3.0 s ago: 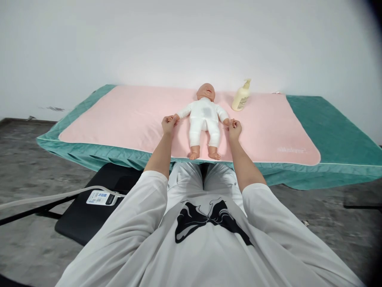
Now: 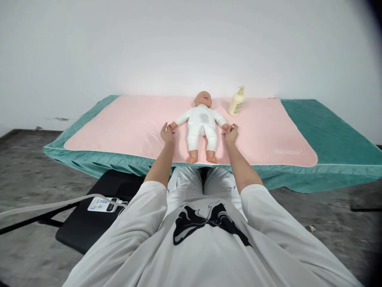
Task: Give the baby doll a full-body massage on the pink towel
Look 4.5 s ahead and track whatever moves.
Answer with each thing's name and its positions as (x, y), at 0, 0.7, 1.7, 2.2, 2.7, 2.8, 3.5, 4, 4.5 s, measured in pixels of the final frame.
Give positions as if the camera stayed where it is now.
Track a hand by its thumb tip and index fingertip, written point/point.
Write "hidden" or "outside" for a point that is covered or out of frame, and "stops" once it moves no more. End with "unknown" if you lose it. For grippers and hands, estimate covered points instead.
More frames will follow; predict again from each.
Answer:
left hand: (170, 125)/(167, 122) (189, 165)/(185, 161) (191, 152)/(184, 147) (196, 132)/(189, 127) (198, 128)/(191, 123) (198, 130)/(189, 124) (192, 157)/(183, 149) (191, 162)/(184, 154) (192, 157)/(185, 150)
right hand: (230, 125)/(232, 123) (228, 126)/(229, 125) (222, 118)/(227, 114) (207, 121)/(205, 117) (206, 123)/(204, 118) (207, 122)/(205, 117) (229, 128)/(233, 122) (229, 131)/(231, 126) (224, 126)/(227, 120)

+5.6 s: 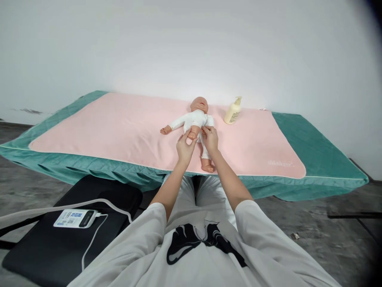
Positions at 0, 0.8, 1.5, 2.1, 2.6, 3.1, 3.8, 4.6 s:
left hand: (196, 138)/(190, 129) (192, 157)/(184, 148) (187, 169)/(180, 161) (186, 164)/(179, 156) (195, 144)/(187, 136) (200, 134)/(193, 125) (199, 149)/(192, 139) (186, 170)/(182, 161)
right hand: (203, 130)/(200, 127) (224, 133)/(228, 126) (226, 136)/(230, 131) (229, 130)/(232, 126) (211, 129)/(210, 122) (206, 131)/(203, 126) (215, 131)/(216, 123) (225, 138)/(227, 131)

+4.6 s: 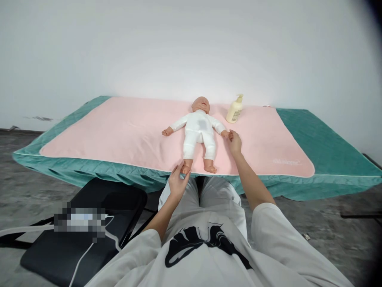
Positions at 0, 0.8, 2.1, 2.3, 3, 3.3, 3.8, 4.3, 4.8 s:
left hand: (189, 171)/(184, 162) (189, 160)/(182, 152) (190, 147)/(182, 137) (189, 157)/(182, 146) (182, 171)/(177, 162) (182, 171)/(175, 162) (185, 164)/(179, 156) (188, 147)/(183, 140) (192, 143)/(188, 136)
right hand: (227, 137)/(229, 130) (221, 128)/(223, 119) (213, 130)/(210, 122) (220, 130)/(220, 123) (229, 141)/(230, 133) (228, 140)/(229, 133) (225, 132)/(227, 125) (211, 132)/(208, 124) (207, 134)/(203, 128)

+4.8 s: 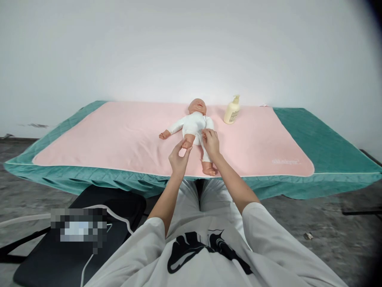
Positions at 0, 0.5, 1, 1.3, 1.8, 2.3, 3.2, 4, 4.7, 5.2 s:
left hand: (190, 147)/(185, 140) (188, 154)/(183, 146) (185, 170)/(180, 163) (183, 173)/(179, 166) (184, 171)/(179, 163) (189, 159)/(183, 150) (190, 151)/(185, 143) (186, 169)/(181, 162) (185, 173)/(180, 165) (185, 177)/(178, 166)
right hand: (205, 137)/(200, 131) (212, 135)/(209, 128) (225, 139)/(226, 131) (225, 140)/(228, 132) (225, 138)/(228, 131) (211, 134)/(211, 126) (209, 136)/(205, 130) (224, 137)/(226, 131) (226, 145)/(229, 138) (227, 145)/(229, 139)

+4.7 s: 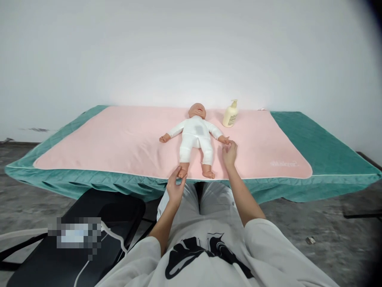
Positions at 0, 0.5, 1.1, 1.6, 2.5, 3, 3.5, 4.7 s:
left hand: (185, 175)/(180, 167) (184, 179)/(178, 168) (167, 145)/(156, 141) unknown
right hand: (226, 148)/(228, 141) (226, 148)/(228, 141) (224, 161)/(224, 157) (209, 170)/(216, 165) (217, 167)/(225, 160) (225, 165)/(224, 163) (221, 162)/(229, 155) (203, 138)/(210, 131)

